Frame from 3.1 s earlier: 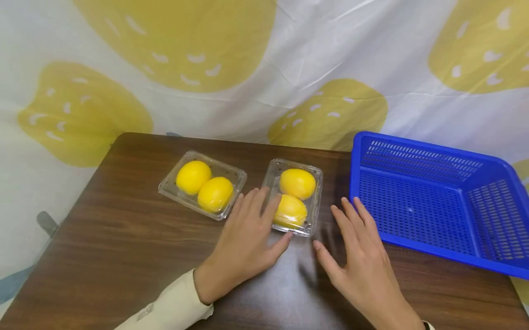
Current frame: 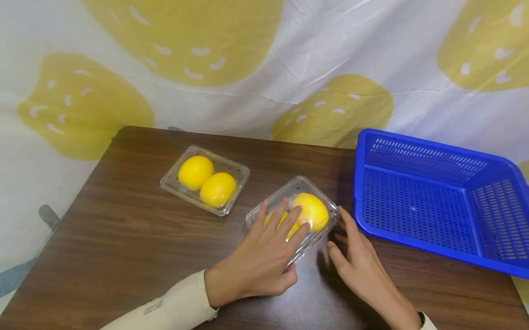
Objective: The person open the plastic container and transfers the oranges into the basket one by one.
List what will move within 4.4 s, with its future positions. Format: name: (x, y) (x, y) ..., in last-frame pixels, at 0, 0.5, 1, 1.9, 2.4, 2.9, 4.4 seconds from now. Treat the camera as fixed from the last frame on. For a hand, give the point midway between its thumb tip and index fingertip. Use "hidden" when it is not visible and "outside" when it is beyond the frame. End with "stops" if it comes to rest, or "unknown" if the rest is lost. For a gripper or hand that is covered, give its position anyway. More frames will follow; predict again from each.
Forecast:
clear plastic clamshell container: (292, 219) (295, 222) (295, 223) (297, 222) (298, 229) stops
orange: (278, 224) (279, 227) (279, 225) (284, 222) (287, 225) (289, 233) (289, 233)
orange: (309, 212) (313, 220) (314, 223) (314, 227) (317, 233) stops
left hand: (302, 240) (296, 244) (296, 239) (298, 229) (301, 233) stops
right hand: (332, 219) (331, 224) (330, 227) (322, 227) (327, 236) (329, 239) (326, 240)

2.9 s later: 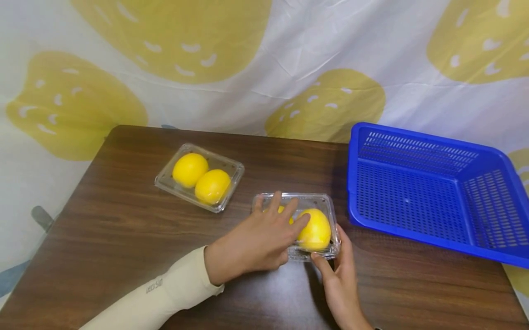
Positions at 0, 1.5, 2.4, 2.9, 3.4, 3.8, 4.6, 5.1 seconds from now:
clear plastic clamshell container: (295, 226) (296, 226) (296, 225) (298, 218) (296, 214) stops
left hand: (297, 230) (297, 229) (297, 228) (289, 174) (279, 179) (270, 200) (263, 217) (260, 225)
right hand: (324, 233) (322, 235) (321, 236) (325, 234) (332, 234) (332, 233) (313, 232) (297, 227)

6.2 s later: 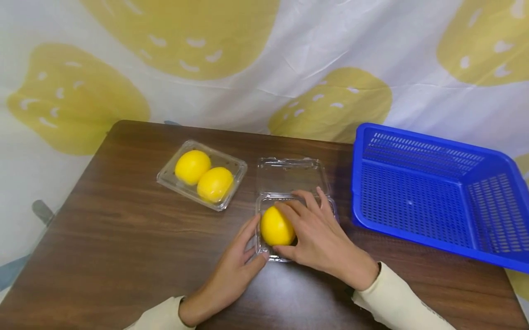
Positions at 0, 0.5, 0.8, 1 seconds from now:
orange: (278, 226) (284, 219) (300, 210) (313, 203)
right hand: (276, 223) (284, 216) (300, 207) (312, 202)

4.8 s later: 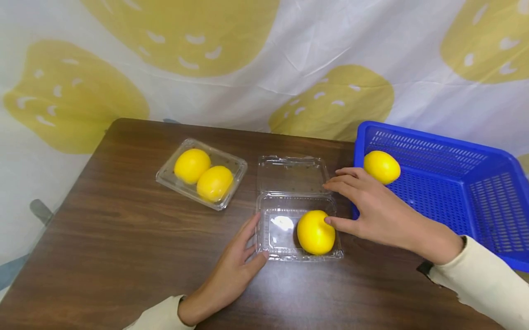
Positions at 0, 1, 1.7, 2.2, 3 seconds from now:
orange: (316, 232) (314, 231) (316, 221) (328, 202) (357, 184)
right hand: (324, 202) (308, 227) (311, 219) (323, 201) (352, 182)

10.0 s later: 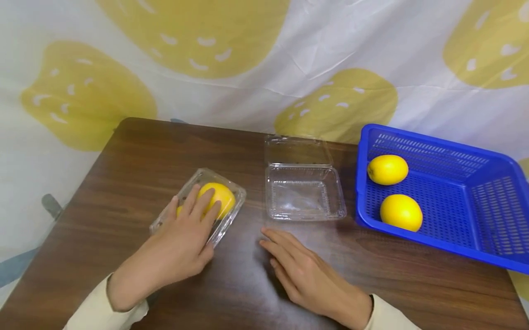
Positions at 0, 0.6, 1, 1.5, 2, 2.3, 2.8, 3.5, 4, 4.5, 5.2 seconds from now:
clear plastic clamshell container: (199, 214) (221, 214) (224, 214) (224, 213) (224, 208) (224, 207) (224, 207) (223, 208) (224, 209) (224, 201) (219, 191)
left hand: (222, 219) (224, 230) (227, 228) (230, 227) (231, 221) (229, 216) (230, 216) (231, 215) (228, 210) (198, 159) (182, 155)
right hand: (269, 246) (258, 228) (256, 219) (252, 216) (253, 213) (252, 212) (252, 213) (253, 213) (253, 214) (255, 216) (257, 217)

